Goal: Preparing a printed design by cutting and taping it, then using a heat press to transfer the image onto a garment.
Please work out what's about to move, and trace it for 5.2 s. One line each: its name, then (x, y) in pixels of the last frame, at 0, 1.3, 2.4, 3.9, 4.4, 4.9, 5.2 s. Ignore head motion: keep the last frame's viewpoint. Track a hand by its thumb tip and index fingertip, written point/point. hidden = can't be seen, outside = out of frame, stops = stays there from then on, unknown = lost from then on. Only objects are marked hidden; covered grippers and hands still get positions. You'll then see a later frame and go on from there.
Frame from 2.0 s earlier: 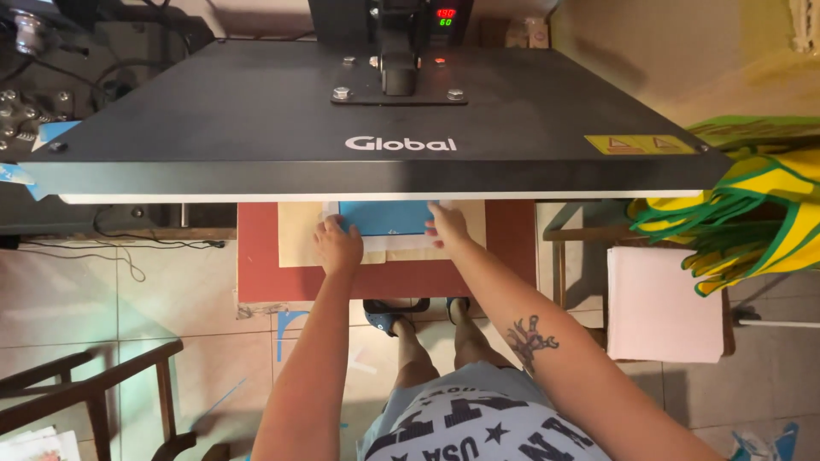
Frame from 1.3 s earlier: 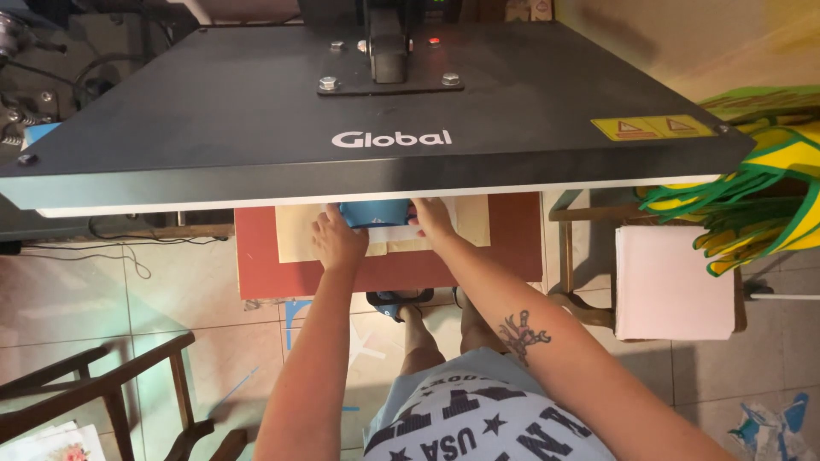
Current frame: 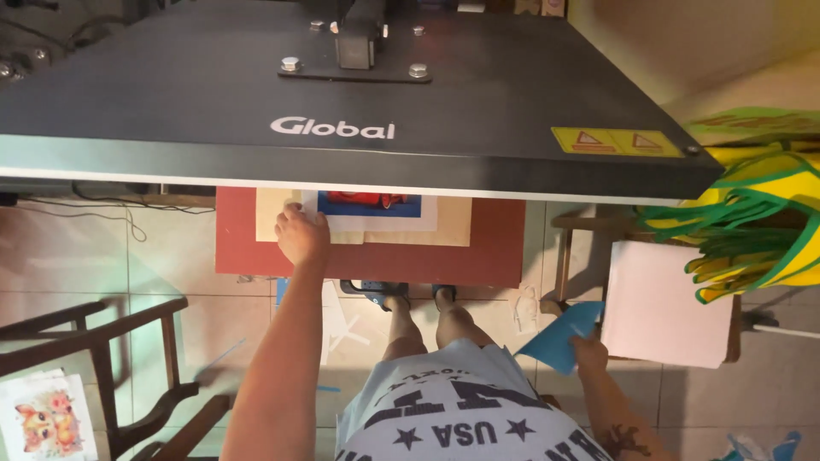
blue-backed Cars transfer paper: (564, 337) (322, 246) stops
white fabric with Cars print: (369, 205) (331, 252) outside (57, 408) stops
left hand: (319, 217)/(299, 210) (318, 310)/(321, 303) outside outside/(227, 459) outside outside outside
right hand: (570, 336)/(574, 342) (404, 237)/(411, 229) outside unknown

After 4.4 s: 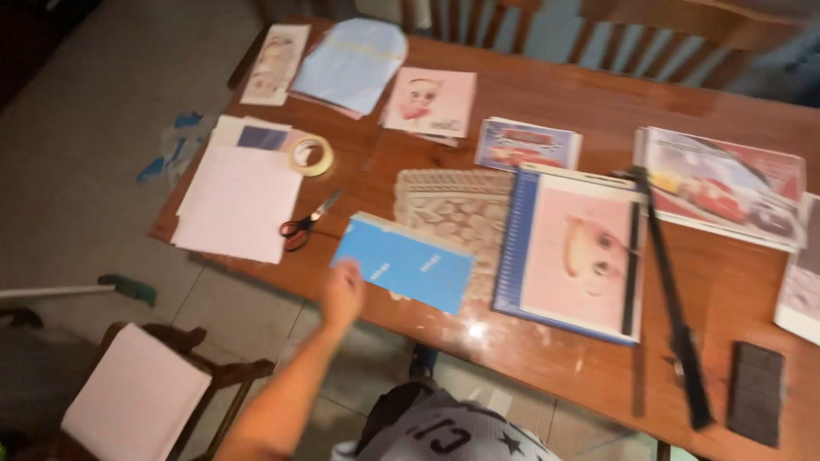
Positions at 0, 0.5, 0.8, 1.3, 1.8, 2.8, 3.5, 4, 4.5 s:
blank white fabric piece: (240, 202) (240, 202) (236, 196) (247, 193) (210, 177) (270, 455) outside outside outside
left hand: (355, 273)/(358, 268) (262, 244)/(261, 244) (256, 238)/(257, 242) (242, 218)/(240, 221) (199, 185)/(223, 159) (320, 411)/(325, 414) outside outside outside

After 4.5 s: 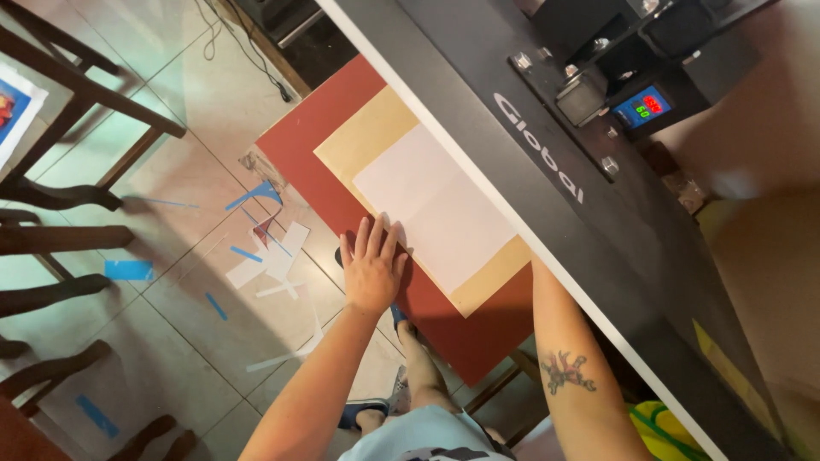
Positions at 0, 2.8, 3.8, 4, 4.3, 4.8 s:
blank white fabric piece: (433, 209) hidden (449, 237) stops
blue-backed pink Chloe transfer paper: hidden outside (308, 350) (423, 232) (451, 203) (449, 205)
left hand: (404, 256)/(396, 228) outside (236, 452)/(238, 434) (259, 452)/(263, 440) outside/(259, 454) outside/(263, 458)
right hand: (518, 235)/(538, 225) outside (370, 326)/(372, 319) (465, 249)/(470, 247) (490, 220)/(490, 220) (496, 221)/(496, 226)

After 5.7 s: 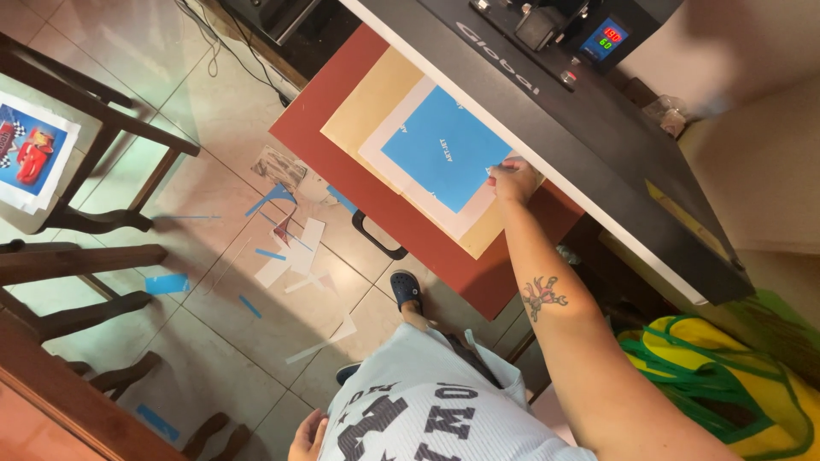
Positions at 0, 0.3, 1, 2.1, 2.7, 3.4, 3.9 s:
left hand: (325, 416)/(320, 412) (326, 416)/(319, 413) (327, 414)/(320, 410) (327, 411)/(320, 410) (326, 411)/(319, 409) (327, 398)/(321, 390) (339, 202)/(344, 196)
right hand: (494, 165)/(502, 163) (494, 166)/(501, 164) (495, 166)/(502, 163) (494, 168)/(502, 165) (492, 168)/(502, 163) (463, 185)/(468, 172) (468, 215)/(471, 207)

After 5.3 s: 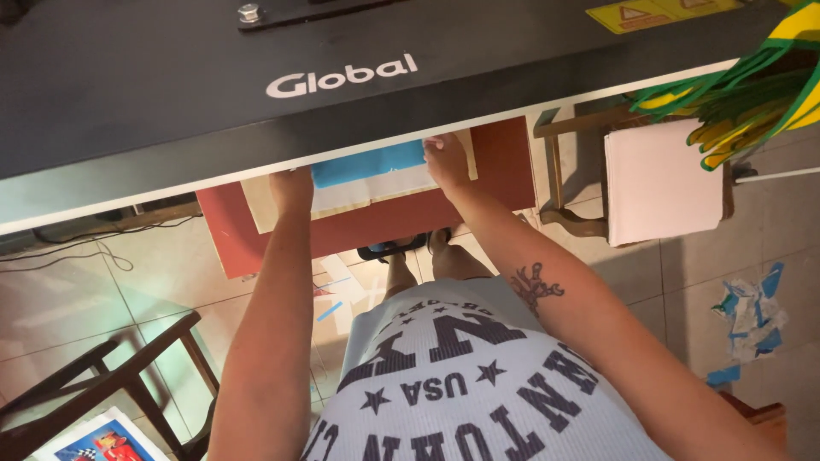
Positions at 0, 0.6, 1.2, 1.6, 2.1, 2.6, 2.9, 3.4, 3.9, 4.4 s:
left hand: (300, 172)/(300, 173) (286, 181)/(285, 188) (298, 191)/(286, 182) (312, 183)/(306, 174) (313, 181)/(307, 174) (315, 180)/(308, 171) (309, 187)/(306, 174) (309, 187)/(304, 172) (304, 187)/(300, 171) (297, 167)/(304, 173)
right hand: (428, 146)/(430, 138) (443, 154)/(452, 145) (448, 157)/(452, 152) (425, 159)/(431, 149) (421, 159)/(426, 149) (422, 158)/(420, 150) (445, 149)/(437, 144) (441, 150)/(431, 148) stops

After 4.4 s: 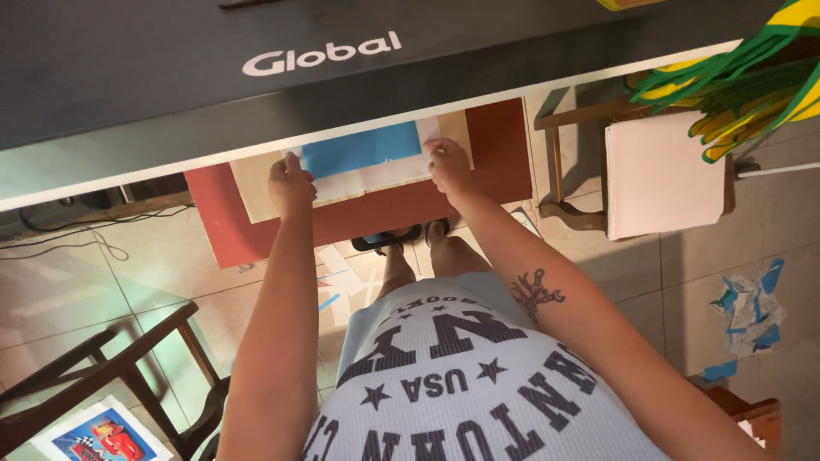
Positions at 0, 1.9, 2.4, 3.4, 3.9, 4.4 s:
black Global heat press lid with handle: (320, 33) (291, 142) (293, 148) (377, 190) (293, 216) (307, 350)
left hand: (289, 156)/(297, 162) outside (394, 304)/(373, 252) (401, 269)/(379, 239) (495, 398)/(492, 395) outside
right hand: (438, 143)/(426, 144) outside (368, 292)/(376, 273) (397, 277)/(398, 257) (398, 224)/(387, 202) (393, 320)/(361, 336)

